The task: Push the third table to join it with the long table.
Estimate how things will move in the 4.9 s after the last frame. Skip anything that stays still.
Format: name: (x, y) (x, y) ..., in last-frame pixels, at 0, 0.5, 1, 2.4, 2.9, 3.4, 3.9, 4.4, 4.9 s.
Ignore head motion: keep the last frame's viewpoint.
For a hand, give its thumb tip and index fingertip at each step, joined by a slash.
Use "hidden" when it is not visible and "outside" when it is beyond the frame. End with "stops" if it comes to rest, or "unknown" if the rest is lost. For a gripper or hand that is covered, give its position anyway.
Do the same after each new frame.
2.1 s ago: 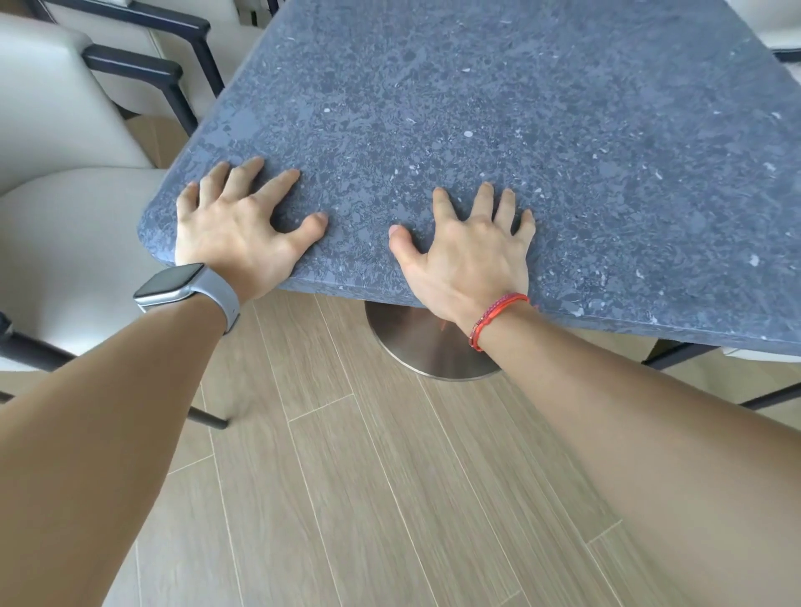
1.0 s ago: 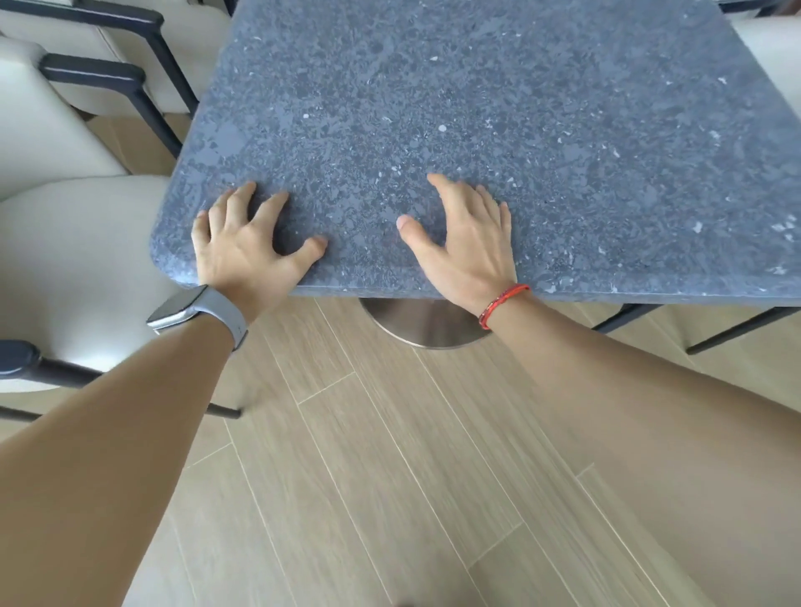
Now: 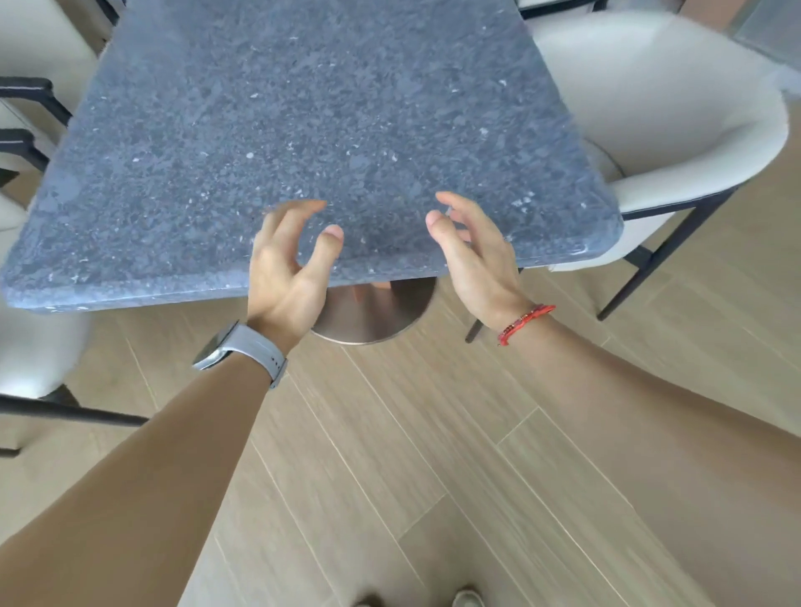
square grey stone-top pedestal table: (313, 94) (322, 107) (320, 112) (331, 100) (327, 107) (326, 106) (331, 114) (326, 103) (320, 101)
left hand: (330, 226)/(330, 206) (386, 232)/(353, 200) (382, 228)/(351, 200) (381, 223)/(353, 198) (382, 224)/(354, 201) (382, 223)/(354, 201) (383, 225)/(355, 202) (350, 234)/(341, 214) (243, 245)/(231, 227)
right hand: (430, 213)/(430, 195) (439, 222)/(454, 196) (434, 224)/(452, 194) (441, 217)/(448, 196) (441, 217)/(448, 196) (441, 217)/(447, 195) (441, 217)/(448, 195) (420, 227)/(423, 219) (315, 232)/(331, 217)

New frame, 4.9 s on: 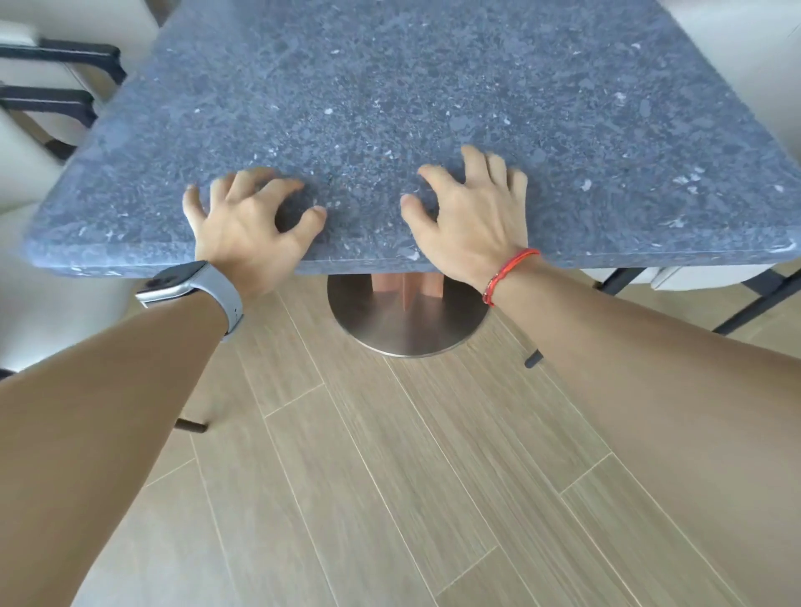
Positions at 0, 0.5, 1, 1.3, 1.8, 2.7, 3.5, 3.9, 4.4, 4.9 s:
square grey stone-top pedestal table: (407, 63) (373, 92) (362, 86) (363, 88) (358, 81) (357, 89) (351, 75) (361, 65) (342, 75) (353, 80)
left hand: (318, 205)/(301, 188) (339, 203)/(313, 175) (337, 205)/(313, 179) (339, 204)/(315, 180) (338, 204)/(315, 179) (333, 200)/(314, 192) (334, 207)/(313, 184) (261, 198)/(243, 174) (205, 205)/(184, 183) (203, 205)/(186, 186)
right hand: (411, 196)/(426, 184) (405, 199)/(425, 180) (415, 201)/(423, 188) (416, 202)/(421, 182) (419, 202)/(424, 183) (419, 203)/(429, 203) (420, 204)/(434, 200) (265, 219)/(304, 171) (251, 238)/(290, 192) (250, 238)/(287, 191)

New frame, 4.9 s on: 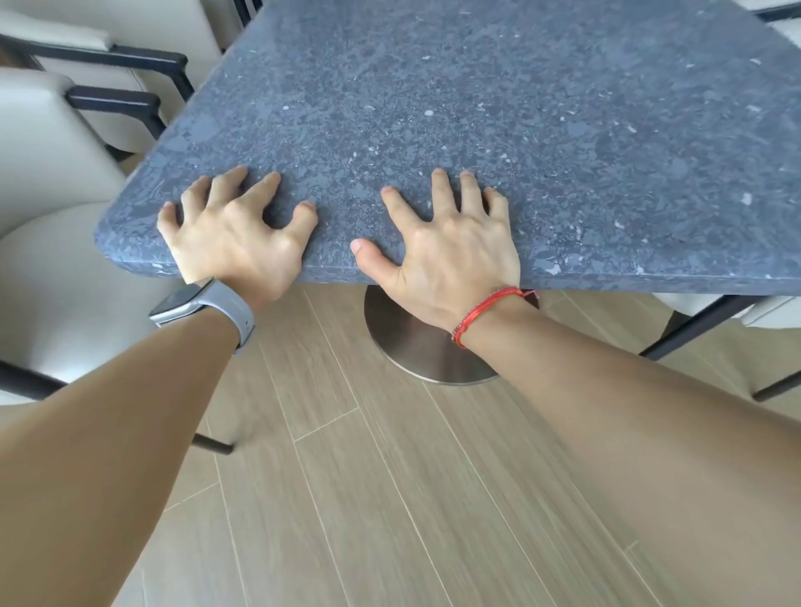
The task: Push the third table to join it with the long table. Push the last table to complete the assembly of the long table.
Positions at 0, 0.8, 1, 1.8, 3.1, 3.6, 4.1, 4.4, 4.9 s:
square grey stone-top pedestal table: (476, 75) (462, 73) (436, 82) (456, 81) (461, 128) stops
left hand: (306, 202)/(280, 182) (617, 200)/(550, 170) (734, 214)/(642, 178) (701, 222)/(635, 180) outside unknown
right hand: (361, 241)/(393, 192) (628, 185)/(614, 181) (717, 220)/(726, 192) (736, 217)/(743, 192) outside unknown

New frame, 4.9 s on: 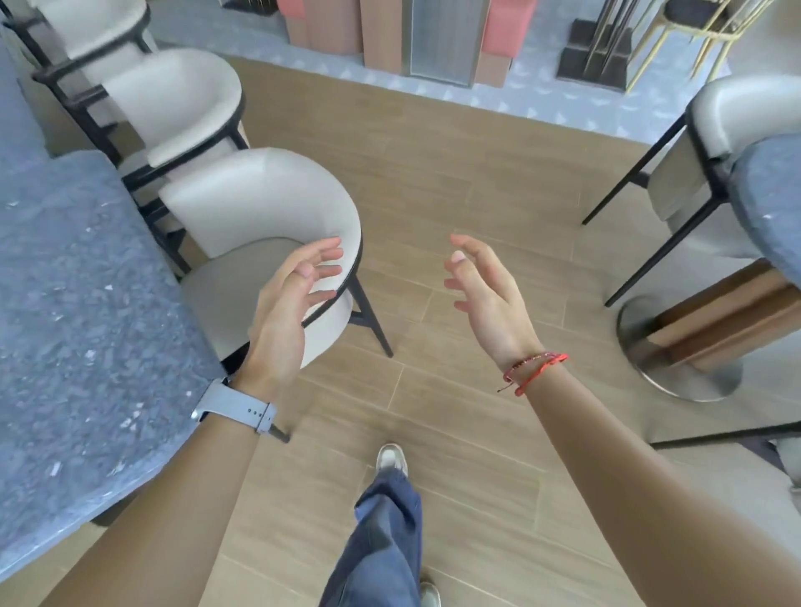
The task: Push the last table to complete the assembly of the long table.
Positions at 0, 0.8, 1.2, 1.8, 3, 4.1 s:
square grey stone-top pedestal table: (50, 325) (50, 325) (50, 325) (50, 325) (50, 325) outside
left hand: (309, 259)/(341, 242) (313, 72)/(324, 76) (296, 30)/(302, 28) (184, 42)/(178, 51) (175, 90)/(159, 115) (136, 270)/(116, 291)
right hand: (452, 251)/(443, 233) (383, 58)/(372, 56) (351, 4)/(336, 7) (222, 1)/(207, 7) (140, 48)/(127, 74) (120, 239)/(90, 245)

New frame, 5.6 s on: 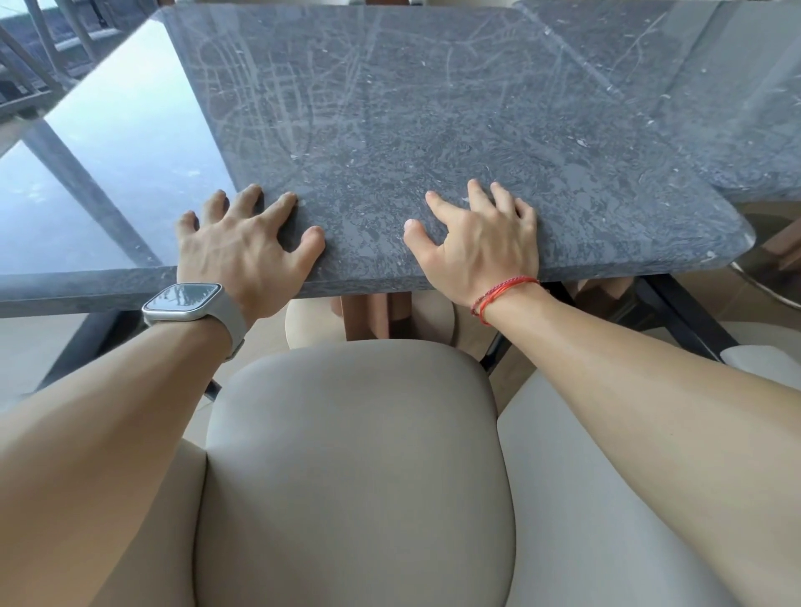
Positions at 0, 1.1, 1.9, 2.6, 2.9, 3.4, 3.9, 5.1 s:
square grey stone-top pedestal table: (357, 113) (356, 104) (357, 93) (361, 96) (345, 100) (353, 106) (340, 91) (356, 91)
left hand: (316, 223)/(295, 208) (314, 200)/(296, 190) (319, 181)/(299, 166) (317, 181)/(300, 172) (318, 183)/(302, 185) (316, 185)/(300, 187) (315, 186)/(299, 177) (316, 175)/(303, 177)
right hand: (414, 221)/(431, 196) (405, 200)/(422, 179) (405, 183)/(422, 165) (405, 182)/(420, 166) (409, 183)/(421, 165) (416, 184)/(423, 168) (406, 183)/(425, 168) (410, 175)/(414, 164)

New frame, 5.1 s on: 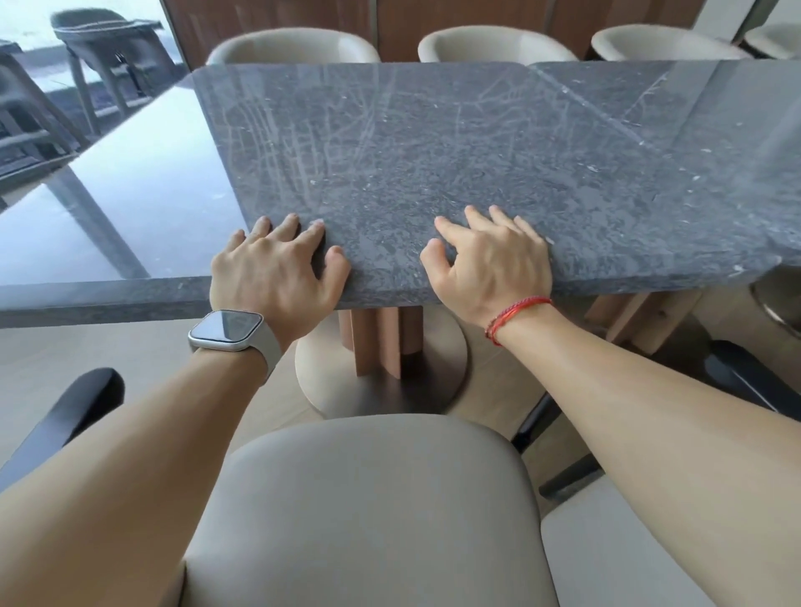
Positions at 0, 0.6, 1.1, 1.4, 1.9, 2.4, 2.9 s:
square grey stone-top pedestal table: (376, 153) (375, 152) (376, 150) (372, 150) (361, 133) (347, 102) (372, 93)
left hand: (330, 245)/(315, 244) (330, 244)/(316, 235) (328, 235)/(317, 233) (330, 233)/(318, 231) (336, 240)/(315, 225) stops

